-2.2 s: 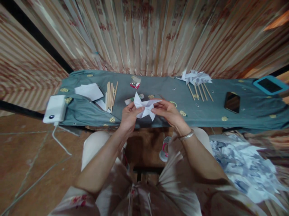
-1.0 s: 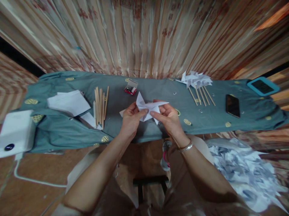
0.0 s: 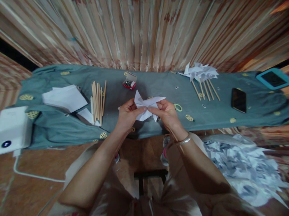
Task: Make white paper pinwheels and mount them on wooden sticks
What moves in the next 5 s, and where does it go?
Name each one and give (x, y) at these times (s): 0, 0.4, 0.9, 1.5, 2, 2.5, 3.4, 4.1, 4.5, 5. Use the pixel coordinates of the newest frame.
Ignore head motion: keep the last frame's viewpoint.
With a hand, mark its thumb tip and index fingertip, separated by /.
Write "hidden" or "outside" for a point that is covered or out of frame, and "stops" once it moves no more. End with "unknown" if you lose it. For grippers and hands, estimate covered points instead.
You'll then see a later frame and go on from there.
white paper pinwheel: (147, 107) (146, 108) (145, 102) (129, 99) (108, 91) (109, 93) (111, 92) (137, 98) (151, 98) (154, 95)
left hand: (150, 108)/(144, 102) (150, 109)/(144, 101) (146, 105)/(140, 98) (131, 101)/(125, 95) (112, 92)/(103, 89) (112, 94)/(104, 88) (114, 93)/(105, 86) (140, 99)/(134, 96) (154, 100)/(149, 94) (158, 96)/(152, 90)
right hand: (147, 108)/(150, 102) (147, 109)/(149, 105) (153, 102)/(153, 100) (151, 99)/(148, 98) (128, 83)/(127, 84) (129, 84)/(128, 85) (128, 83)/(126, 84) (153, 99)/(153, 102) (155, 101)/(154, 102) (159, 99)/(158, 99)

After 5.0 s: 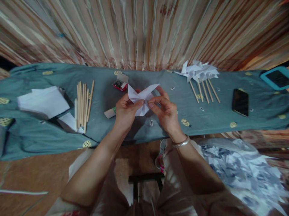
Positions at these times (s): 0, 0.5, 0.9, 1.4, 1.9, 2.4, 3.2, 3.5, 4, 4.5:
white paper pinwheel: (143, 100) (147, 103) (147, 102) (146, 102) (146, 102) (145, 104) (139, 107) (138, 107) (138, 109) (138, 110)
small metal thumbtack: (146, 102) (150, 103) (153, 102) (149, 104) (149, 104) (148, 106) hidden hidden hidden hidden
left hand: (146, 101)/(141, 94) (152, 105)/(147, 96) (150, 104)/(144, 95) (149, 104)/(143, 94) (149, 104)/(143, 94) (148, 107)/(144, 95) (144, 111)/(138, 98) (142, 111)/(136, 99) (141, 111)/(135, 101) (142, 112)/(136, 107)
right hand: (148, 104)/(148, 104) (150, 102)/(149, 103) (154, 102)/(153, 103) (150, 106)/(150, 106) (150, 106)/(150, 106) (149, 107)/(149, 108) (142, 110)/(143, 111) (141, 110)/(144, 108) (140, 110)/(140, 106) (140, 111)/(140, 112)

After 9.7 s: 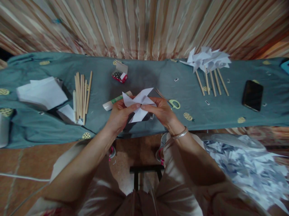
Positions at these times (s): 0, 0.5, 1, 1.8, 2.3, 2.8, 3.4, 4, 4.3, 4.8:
white paper pinwheel: (140, 104) (139, 104) (140, 104) (148, 97) (177, 94) (172, 97) (144, 113) (143, 111) (144, 111) (146, 111)
small metal thumbtack: (141, 105) (140, 105) (144, 102) (150, 97) hidden hidden hidden hidden hidden hidden
wooden stick: (89, 92) (89, 92) (89, 92) (89, 92) (88, 88) (94, 89) (137, 115) (137, 117) stops
left hand: (142, 105)/(138, 102) (141, 105)/(138, 100) (142, 107)/(139, 100) (105, 89)/(104, 85) (92, 89)/(93, 81) (99, 85)/(95, 80) (142, 113)/(139, 112) (139, 113)/(139, 116) stops
right hand: (140, 107)/(139, 105) (140, 105)/(140, 104) (141, 105)/(140, 103) (151, 99)/(151, 95) (174, 92)/(171, 100) (171, 95)/(168, 98) (152, 113)/(147, 113) (153, 111)/(150, 106) (154, 110)/(149, 106) (157, 109)/(152, 105)

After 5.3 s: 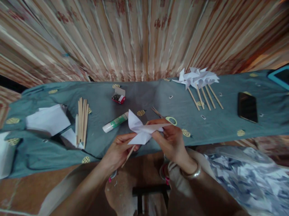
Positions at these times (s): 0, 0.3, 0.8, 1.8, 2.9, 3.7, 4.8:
white paper pinwheel: (144, 130) (148, 125) (142, 139) (140, 141) (140, 142) (132, 142) (137, 113)
small metal thumbtack: hidden (149, 125) (143, 139) hidden hidden (132, 142) (137, 113)
wooden stick: (133, 148) (137, 155) (138, 180) (142, 179) (142, 180) (137, 193) (138, 149)
left hand: (140, 141)/(140, 139) (145, 144)/(144, 140) (145, 158)/(141, 153) (143, 154)/(142, 155) (144, 154)/(142, 153) (138, 158)/(136, 158) (141, 140)/(141, 136)
right hand: (150, 130)/(147, 127) (149, 127)/(148, 125) (142, 141)/(144, 138) (142, 140)/(144, 136) (141, 141)/(145, 137) (157, 161)/(158, 151) (149, 139)/(151, 140)

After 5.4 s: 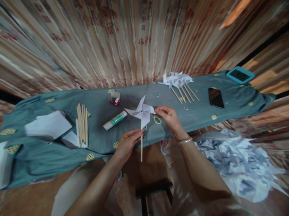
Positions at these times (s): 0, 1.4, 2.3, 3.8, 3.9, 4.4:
white paper pinwheel: (142, 111) (137, 107) (139, 108) stops
small metal thumbtack: (142, 111) (137, 107) (139, 108) stops
wooden stick: (142, 138) (139, 130) (139, 134) stops
left hand: (145, 132)/(143, 131) (143, 126)/(140, 125) (143, 128)/(141, 127) stops
right hand: (154, 109)/(155, 112) (141, 119)/(144, 120) (158, 108)/(159, 112) (144, 122)/(147, 122) (144, 122)/(148, 122) (142, 123)/(145, 126)

